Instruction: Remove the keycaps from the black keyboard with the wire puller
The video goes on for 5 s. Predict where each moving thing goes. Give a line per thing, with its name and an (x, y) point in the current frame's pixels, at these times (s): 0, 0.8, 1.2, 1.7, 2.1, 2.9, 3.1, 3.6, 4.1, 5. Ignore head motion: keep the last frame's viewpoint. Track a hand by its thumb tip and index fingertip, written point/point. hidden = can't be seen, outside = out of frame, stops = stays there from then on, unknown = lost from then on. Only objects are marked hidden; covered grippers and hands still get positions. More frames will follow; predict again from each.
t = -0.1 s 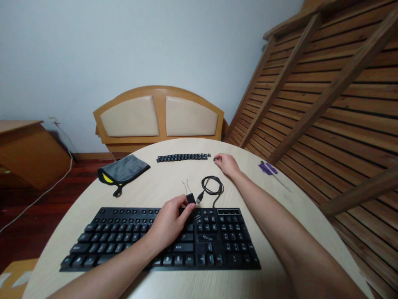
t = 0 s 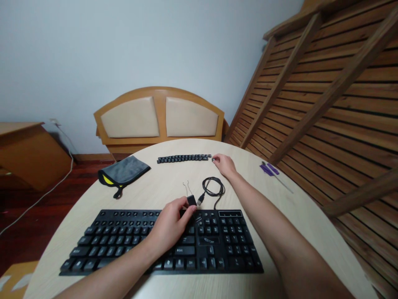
black binder clip with wire handles: (192, 200) (192, 201) (192, 201) (189, 196) (184, 194) (188, 198) (189, 198) (196, 210) (188, 197) (180, 189)
black keycap: hidden hidden hidden hidden hidden hidden hidden hidden (199, 214) (195, 206)
left hand: (196, 205)/(193, 214) (196, 206)/(193, 215) (196, 206)/(192, 215) (193, 201)/(191, 211) (188, 200)/(185, 210) (194, 204)/(193, 211) (195, 205)/(194, 212) (199, 215)/(198, 222) (194, 202)/(191, 211) (189, 193)/(183, 202)
right hand: (215, 161)/(213, 159) (212, 160)/(210, 157) (213, 162)/(212, 155) (226, 180)/(225, 176) (214, 228)/(204, 211) (207, 224)/(199, 215) (205, 225)/(199, 216) (201, 226)/(203, 217) (199, 218)/(202, 217) (194, 215)/(189, 202)

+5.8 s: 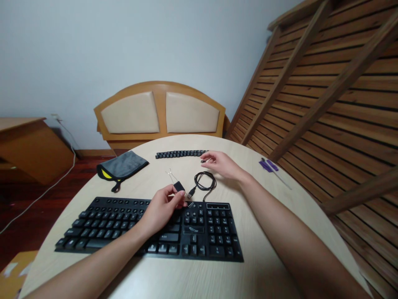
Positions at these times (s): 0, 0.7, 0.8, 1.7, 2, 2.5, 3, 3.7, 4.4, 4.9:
black binder clip with wire handles: (178, 187) (181, 188) (181, 189) (184, 191) (187, 194) (189, 197) (189, 199) (189, 198) (191, 205) (186, 194)
black keyboard: (154, 228) (154, 228) (154, 228) (154, 228) (154, 228) (154, 228) (153, 229) (141, 232) stops
black keycap: (203, 161) (216, 155) (214, 155) stops
left hand: (186, 190)/(180, 199) (187, 193)/(183, 201) (187, 193)/(183, 200) (189, 196)/(186, 203) (192, 200)/(189, 209) (193, 203)/(189, 213) (194, 205)/(191, 212) (191, 204)/(188, 211) (192, 210)/(189, 216) (188, 200)/(186, 207)
right hand: (202, 166)/(200, 160) (218, 157)/(216, 155) (216, 156)/(214, 153) (213, 156)/(213, 152) (213, 159)/(216, 151) (211, 207)/(207, 205) (211, 219)/(208, 206) (198, 221)/(195, 212) (194, 221)/(194, 212) (191, 218)/(194, 211)

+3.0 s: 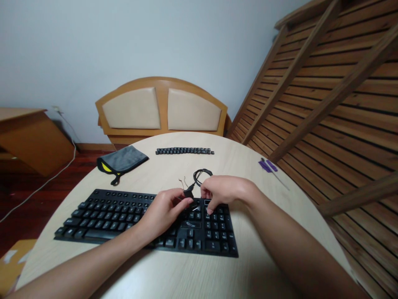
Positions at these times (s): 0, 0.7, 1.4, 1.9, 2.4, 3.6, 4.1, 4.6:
black binder clip with wire handles: (188, 194) (187, 193) (189, 200) (184, 190) (178, 183) (175, 180) (177, 182) (178, 184)
black keyboard: (151, 222) (140, 225) stops
black keycap: hidden hidden hidden hidden (184, 198) (186, 193) (221, 159) (215, 152)
left hand: (193, 200)/(189, 208) (189, 199)/(187, 207) (190, 206)/(187, 211) (187, 196)/(184, 202) (185, 189)/(183, 194) (183, 184)/(179, 192) (184, 187)/(180, 194) (184, 188)/(179, 196)
right hand: (209, 216)/(207, 202) (196, 216)/(193, 208) (191, 217)/(192, 208) (189, 213)/(192, 207) (190, 204)/(190, 200) (191, 195)/(188, 192) (223, 163)/(220, 159) (219, 155)/(217, 151)

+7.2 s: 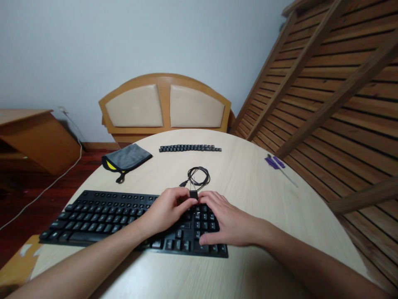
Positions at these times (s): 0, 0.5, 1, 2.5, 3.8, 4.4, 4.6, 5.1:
black keycap: hidden (197, 208) (197, 206) (228, 162) (224, 150) stops
left hand: (197, 200)/(191, 209) (197, 197)/(193, 205) (196, 194)/(193, 202) (195, 195)/(192, 203) (196, 195)/(192, 204) (197, 197)/(194, 205) (199, 200)/(195, 208) (201, 204)/(195, 213)
right hand: (202, 245)/(195, 205) (198, 211)/(196, 206) (196, 211)/(197, 207) (229, 165)/(227, 162) (226, 152)/(227, 145) (211, 234)/(203, 194) (211, 260)/(198, 199) (201, 243)/(196, 206)

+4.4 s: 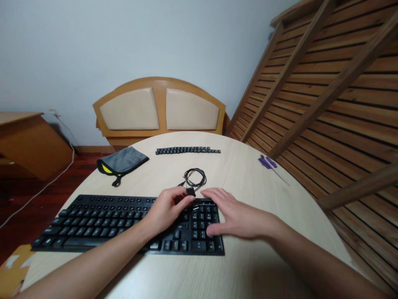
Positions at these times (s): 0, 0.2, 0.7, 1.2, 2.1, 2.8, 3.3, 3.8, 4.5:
black binder clip with wire handles: (190, 192) (192, 195) (194, 199) (192, 194) (189, 192) stops
black keycap: hidden hidden hidden hidden (198, 208) (198, 210) (214, 187) (225, 162) (225, 150)
right hand: (208, 233)/(199, 194) (209, 259)/(195, 199) (198, 243)/(193, 207) (199, 213)/(195, 209) (199, 212)/(198, 203) (198, 216)/(197, 213) (212, 187)/(212, 185) (226, 167)/(222, 163) (225, 153)/(223, 150)

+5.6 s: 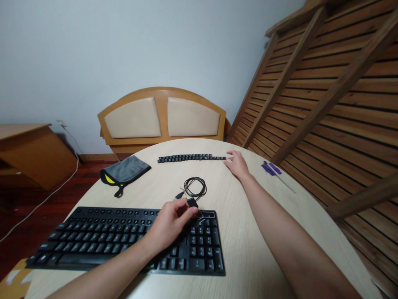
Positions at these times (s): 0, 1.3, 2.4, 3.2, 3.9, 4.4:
black binder clip with wire handles: (192, 203) (200, 206) (200, 208) (197, 204) (200, 208) (194, 203)
left hand: (197, 208)/(195, 218) (203, 214)/(195, 226) (203, 213)/(200, 223) (201, 211)/(196, 222) (203, 214)/(198, 225) (201, 209)/(197, 218)
right hand: (225, 161)/(227, 153) (215, 250)/(207, 223) (206, 227)/(205, 223) (202, 227)/(205, 222) (202, 231)/(206, 223) (203, 229)/(199, 223)

